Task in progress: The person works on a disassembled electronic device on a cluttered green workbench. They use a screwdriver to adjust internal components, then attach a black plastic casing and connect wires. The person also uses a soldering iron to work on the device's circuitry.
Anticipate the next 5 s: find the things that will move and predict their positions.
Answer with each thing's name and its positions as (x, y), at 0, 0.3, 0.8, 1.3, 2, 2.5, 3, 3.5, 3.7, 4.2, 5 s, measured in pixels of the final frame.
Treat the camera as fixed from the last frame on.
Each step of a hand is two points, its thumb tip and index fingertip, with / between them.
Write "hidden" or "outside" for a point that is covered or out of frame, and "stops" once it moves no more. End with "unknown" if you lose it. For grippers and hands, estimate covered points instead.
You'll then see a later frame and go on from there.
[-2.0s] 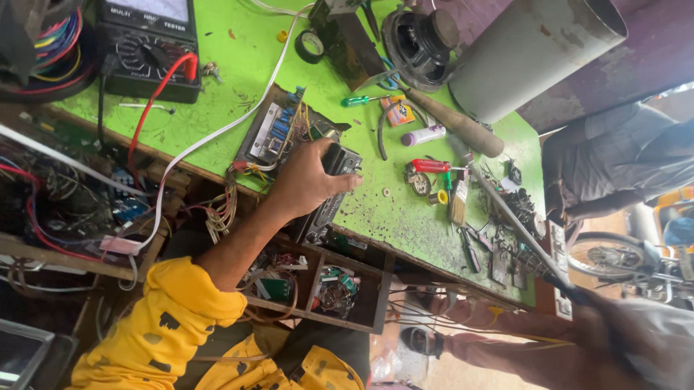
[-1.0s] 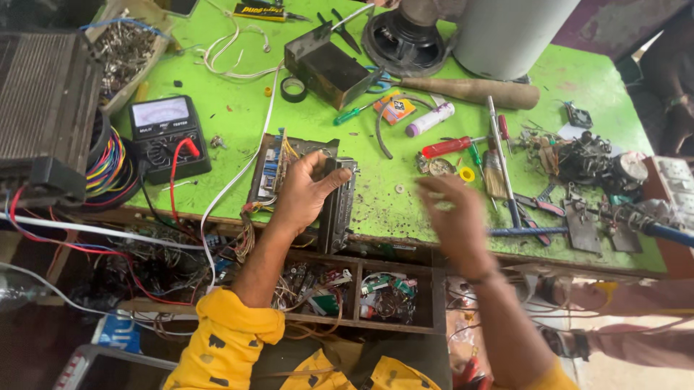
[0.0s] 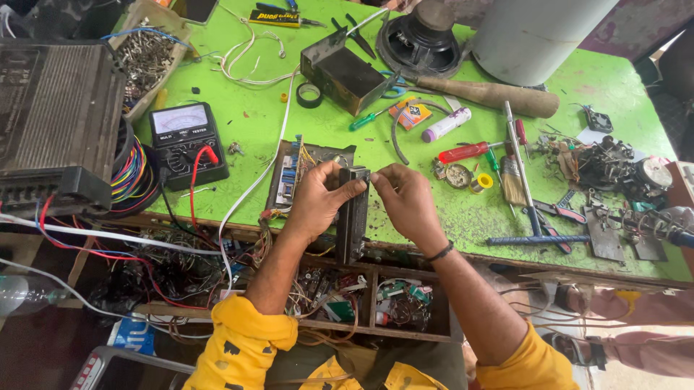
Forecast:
open electronic device chassis with wiring: (311, 184) (312, 185) (319, 186) (330, 179) (322, 191) (325, 185) (324, 186) (324, 185) (324, 184) (312, 177) (310, 179)
black plastic front panel: (351, 214) (349, 215) (380, 182) (396, 157) (384, 167) (373, 149) (379, 148) (372, 141) (374, 142) (361, 136) (343, 140)
left hand: (364, 185)/(352, 185) (362, 181)/(351, 182) (353, 154)/(336, 162) (331, 216)/(312, 173) (306, 182)/(293, 163) (320, 197)/(312, 176) (321, 197)/(310, 180) (318, 199)/(308, 182) (316, 198)/(308, 181) (376, 217)/(332, 162) (299, 129)/(287, 121)
right hand: (374, 179)/(378, 183) (375, 185)/(375, 177) (373, 208)/(377, 196) (406, 179)/(408, 167) (399, 199)/(409, 173) (393, 183)/(402, 155) (400, 187)/(413, 160) (390, 168)/(401, 144) (389, 178)/(403, 152) (377, 171)/(392, 144) (365, 175)/(373, 147)

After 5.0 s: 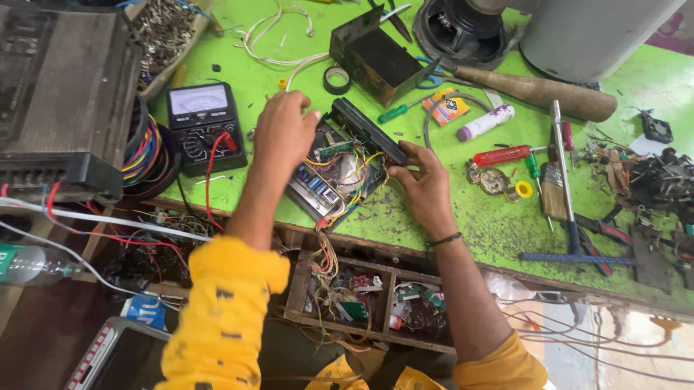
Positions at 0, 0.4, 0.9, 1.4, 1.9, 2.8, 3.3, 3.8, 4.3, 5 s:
open electronic device chassis with wiring: (331, 171) (331, 167) (319, 164) (324, 170) (312, 177) (323, 220) (327, 238) (311, 321) outside outside
black plastic front panel: (369, 131) (371, 122) (374, 124) (377, 129) (367, 129) (364, 152) (362, 162) (340, 224) (277, 330) (268, 370)
left hand: (324, 117)/(310, 106) (331, 114)/(322, 102) (327, 115)/(329, 87) (343, 126)/(344, 87) (321, 122)/(320, 94) (343, 169)/(339, 130) (347, 195)/(339, 146) (307, 317)/(306, 233) outside/(251, 351) outside/(229, 386)
right hand: (390, 171)/(401, 141) (400, 162)/(405, 144) (388, 175)/(405, 153) (383, 177)/(386, 142) (390, 171)/(381, 149) (383, 189)/(367, 165) (380, 196)/(359, 174) (369, 256)/(356, 230) (313, 334)/(286, 316) (302, 366)/(275, 351)

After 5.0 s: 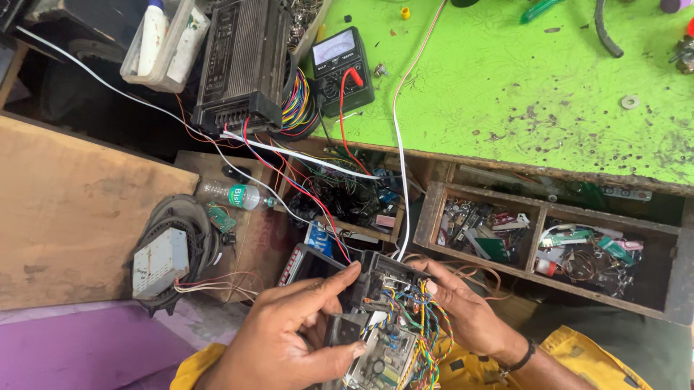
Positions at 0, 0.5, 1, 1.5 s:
open electronic device chassis with wiring: (380, 352) (382, 342) (371, 333) (362, 340)
black plastic front panel: (393, 275) (396, 261) (391, 249) (398, 262)
left hand: (353, 357)/(354, 270) (328, 326)/(324, 237) (328, 284)/(333, 234) (322, 280)/(332, 245)
right hand: (429, 286)/(405, 271) (462, 264)/(444, 255) (455, 250)/(432, 263) (443, 310)/(431, 266)

